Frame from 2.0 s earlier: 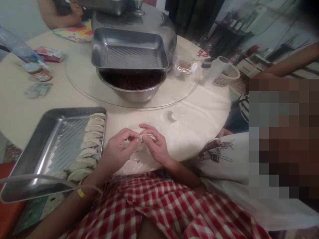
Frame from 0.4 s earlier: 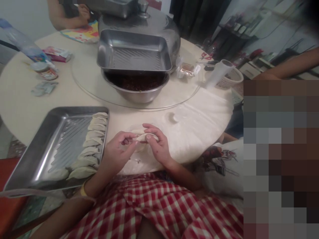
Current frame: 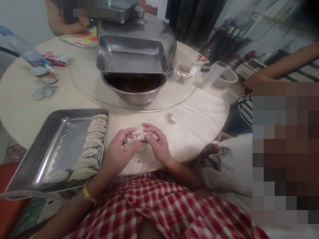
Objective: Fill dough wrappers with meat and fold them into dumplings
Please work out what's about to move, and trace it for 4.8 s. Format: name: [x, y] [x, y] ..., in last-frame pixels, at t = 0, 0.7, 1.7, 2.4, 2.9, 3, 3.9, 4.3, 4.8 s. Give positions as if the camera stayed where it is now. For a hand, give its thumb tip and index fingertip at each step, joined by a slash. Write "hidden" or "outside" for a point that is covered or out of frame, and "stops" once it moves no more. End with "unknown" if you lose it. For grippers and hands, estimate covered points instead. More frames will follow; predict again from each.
pleated crescent dumpling: [139, 135] [137, 139] [150, 142] [151, 144] [150, 147] [150, 147] [150, 149] [150, 146] [152, 147]
left hand: [138, 140]/[136, 132] [141, 142]/[143, 130] [149, 141]/[149, 138] [147, 145]/[147, 141] [149, 148]/[147, 146] [150, 147]/[148, 146] [150, 150]/[150, 149] [149, 147]/[148, 145] [153, 149]/[151, 149]
right hand: [146, 135]/[143, 133] [146, 135]/[139, 122] [178, 145]/[176, 142] [159, 145]/[158, 144] [159, 146]/[156, 147] stops

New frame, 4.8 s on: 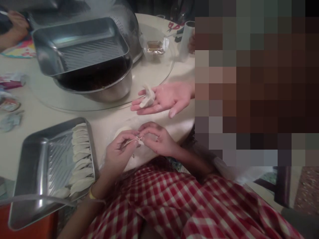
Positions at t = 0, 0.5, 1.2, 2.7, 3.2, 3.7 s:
pleated crescent dumpling: [136, 139] [135, 141] [135, 144] hidden hidden [33, 183]
left hand: [138, 141]/[136, 142] [135, 138]/[136, 134] [131, 141]/[132, 137] [129, 146]/[132, 142] [108, 154]/[115, 149] [21, 176]/[36, 172]
right hand: [141, 138]/[140, 139] [138, 140]/[127, 135] [142, 142]/[139, 140] unknown

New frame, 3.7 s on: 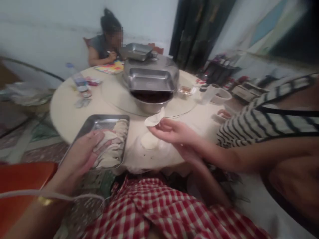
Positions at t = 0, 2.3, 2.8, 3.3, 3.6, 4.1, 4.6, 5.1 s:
pleated crescent dumpling: [106, 139] [94, 120] [95, 123] [105, 127] [99, 128] [90, 129] [81, 137] [85, 135]
loosely folded dumpling: [155, 119] [155, 119] [155, 119] [155, 119] [155, 119] [155, 119] [98, 123] [92, 121]
left hand: [107, 131]/[108, 134] [96, 116]/[97, 117] [100, 119]/[101, 120] [110, 123]/[110, 125] [105, 120]/[106, 124] [94, 123]/[96, 125] [83, 130]/[87, 132] [87, 129]/[91, 129]
right hand: [153, 123]/[152, 129] [141, 141]/[134, 144] [118, 132]/[116, 138] [184, 130]/[178, 132] [179, 128]/[176, 128] [121, 116]/[121, 119] [111, 122]/[114, 121] [106, 119]/[108, 122]

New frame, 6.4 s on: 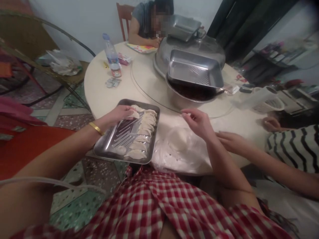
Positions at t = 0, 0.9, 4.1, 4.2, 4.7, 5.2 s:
pleated crescent dumpling: [133, 114] [124, 143] stops
loosely folded dumpling: [138, 108] [138, 108] hidden [139, 111] [136, 110] [124, 131]
left hand: [139, 113]/[138, 113] [127, 140]/[128, 140] unknown
right hand: [183, 114]/[180, 113] [208, 122]/[204, 121] [176, 140]/[172, 137] [175, 141]/[174, 138] [170, 143]/[175, 142] [171, 144]/[177, 144]

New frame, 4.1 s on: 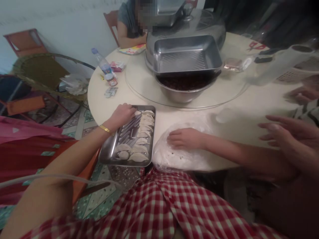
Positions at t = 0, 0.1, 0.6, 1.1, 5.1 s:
loosely folded dumpling: hidden [137, 114] [134, 114] [124, 137] [127, 141]
right hand: [176, 137]/[171, 135] [174, 139]/[172, 136] [170, 142]/[174, 140] [172, 143]/[177, 141] unknown

